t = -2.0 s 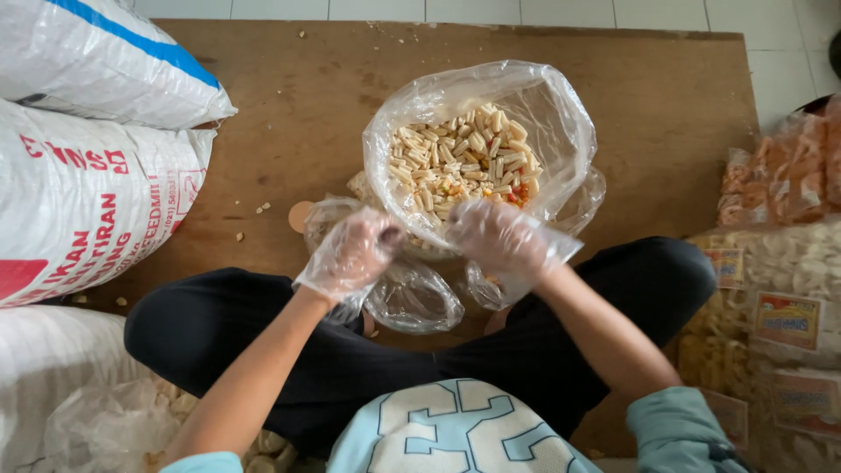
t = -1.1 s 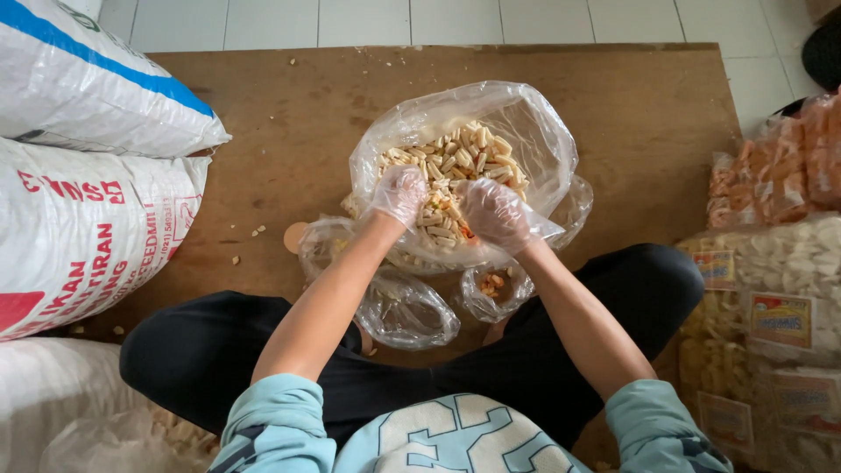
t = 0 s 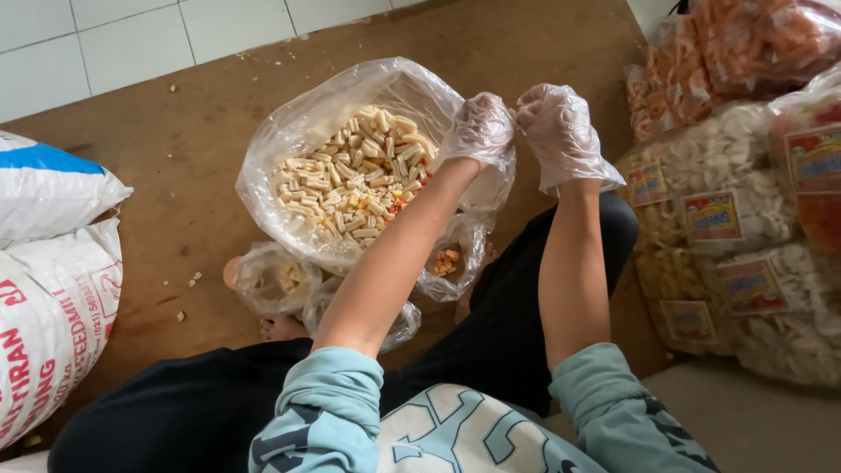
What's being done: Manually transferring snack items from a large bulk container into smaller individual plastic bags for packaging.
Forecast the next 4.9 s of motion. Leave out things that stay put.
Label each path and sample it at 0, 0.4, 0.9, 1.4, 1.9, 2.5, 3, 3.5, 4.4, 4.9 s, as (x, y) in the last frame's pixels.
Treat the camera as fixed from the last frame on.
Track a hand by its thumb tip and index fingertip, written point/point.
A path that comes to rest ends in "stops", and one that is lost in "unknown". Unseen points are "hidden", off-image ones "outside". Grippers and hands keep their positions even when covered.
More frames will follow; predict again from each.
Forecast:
pale snack stick: hidden hidden hidden hidden (369, 172) (505, 109) (528, 119) hidden hidden hidden
left hand: (498, 124)/(487, 124) (469, 113)/(473, 107) (333, 195)/(335, 195) (339, 224)/(341, 227) (368, 181)/(370, 173) (494, 104)/(492, 115) (506, 102)/(509, 109) (393, 137)/(396, 147) (340, 224)/(339, 221) (349, 231)/(348, 230)
right hand: (526, 116)/(525, 107) (523, 111)/(510, 109) (371, 205)/(369, 190) (362, 219)/(368, 206) (378, 186)/(381, 173) (509, 112)/(508, 108) (552, 100)/(537, 104) (461, 129)/(459, 124) (377, 201)/(360, 200) (367, 199)/(374, 205)

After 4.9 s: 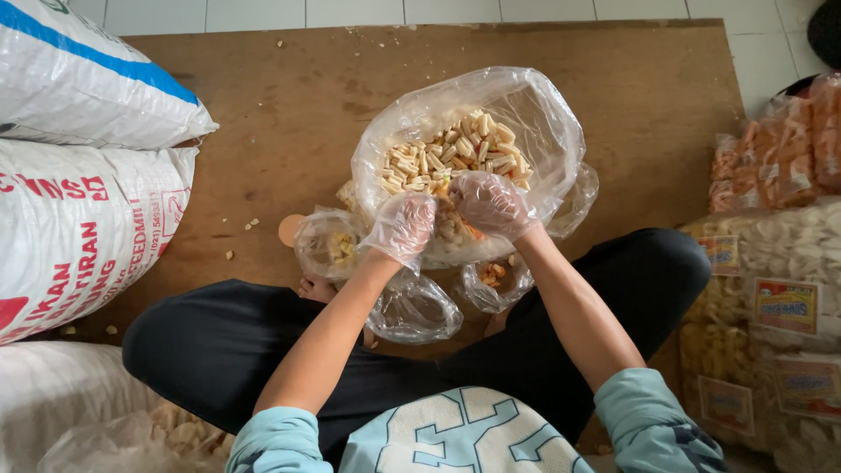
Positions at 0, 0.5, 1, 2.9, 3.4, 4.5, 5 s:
left hand: (432, 214)/(431, 212) (451, 188)/(443, 182) (458, 186)/(456, 177) (479, 146)/(475, 152) (432, 192)/(439, 196) (431, 188)/(430, 186) (452, 194)/(448, 201)
right hand: (461, 187)/(466, 196) (437, 203)/(445, 199) (445, 194)/(446, 177) (517, 176)/(513, 162) (440, 223)/(450, 203) (472, 195)/(475, 203) (465, 179)/(458, 174)

